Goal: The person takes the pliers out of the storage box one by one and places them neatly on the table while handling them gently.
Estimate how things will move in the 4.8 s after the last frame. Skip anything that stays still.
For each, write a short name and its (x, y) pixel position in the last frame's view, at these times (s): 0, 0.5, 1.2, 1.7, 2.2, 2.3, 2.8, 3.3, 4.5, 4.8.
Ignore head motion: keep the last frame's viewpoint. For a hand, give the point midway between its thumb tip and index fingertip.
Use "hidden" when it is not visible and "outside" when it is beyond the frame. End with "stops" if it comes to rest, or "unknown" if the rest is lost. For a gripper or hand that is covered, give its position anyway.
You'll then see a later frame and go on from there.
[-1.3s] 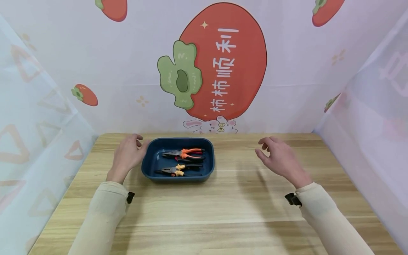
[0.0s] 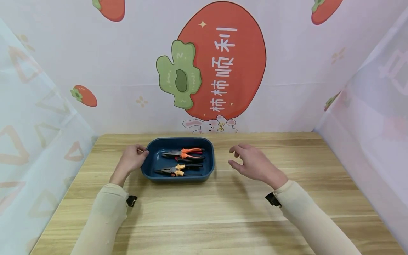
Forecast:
right hand: (227, 159) (216, 159) (199, 159) (190, 159) (181, 163) (180, 165) (178, 169) (179, 170) (180, 174) (180, 174)

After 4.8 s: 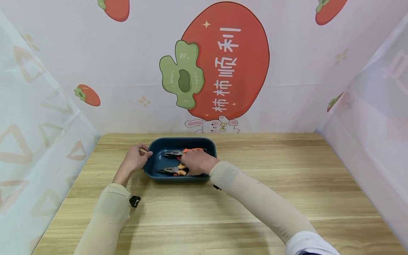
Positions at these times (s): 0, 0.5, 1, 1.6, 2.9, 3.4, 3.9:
yellow and black combination pliers: (182, 170) (182, 169) (181, 165) (184, 155) (208, 145) (219, 140) (227, 139)
right hand: (183, 174) (183, 173) (181, 169) (182, 159) (206, 149) (216, 146) (224, 144)

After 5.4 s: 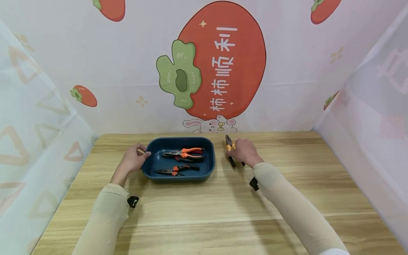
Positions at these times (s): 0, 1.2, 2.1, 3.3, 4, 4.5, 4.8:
right hand: (229, 155) (229, 155) (228, 157) (228, 156) (228, 154) (226, 152) (219, 146)

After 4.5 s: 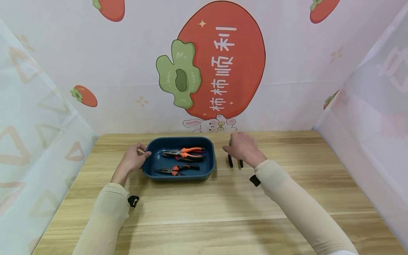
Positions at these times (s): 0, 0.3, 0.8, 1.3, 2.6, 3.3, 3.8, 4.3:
right hand: (226, 151) (219, 146) (210, 146) (197, 146) (182, 154) (182, 156) stops

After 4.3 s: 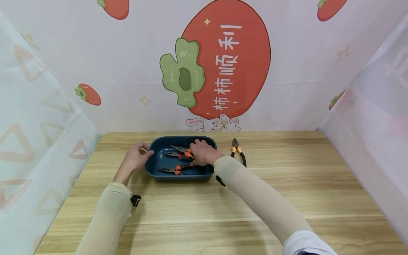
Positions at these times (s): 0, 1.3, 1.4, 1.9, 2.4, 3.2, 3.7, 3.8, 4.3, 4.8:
orange and black needle-nose pliers: (189, 153) (187, 153) (186, 152) (184, 147) (184, 145) (197, 139) (208, 138) (210, 138) (220, 139) (228, 141)
right hand: (186, 157) (187, 157) (186, 156) (182, 152) (183, 150) (195, 147) (205, 145) (207, 146) (217, 147) (226, 149)

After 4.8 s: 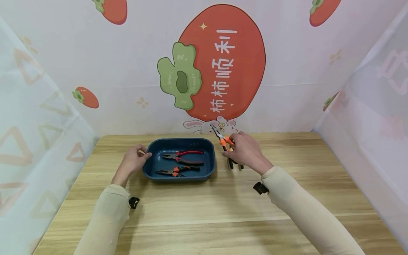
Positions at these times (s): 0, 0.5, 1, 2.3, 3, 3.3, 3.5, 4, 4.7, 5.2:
orange and black needle-nose pliers: (225, 142) (232, 144) (241, 145) (250, 148) stops
right hand: (223, 150) (231, 153) (240, 155) (248, 158) (249, 159) (249, 159) (248, 159) (248, 159) (248, 159) (250, 157)

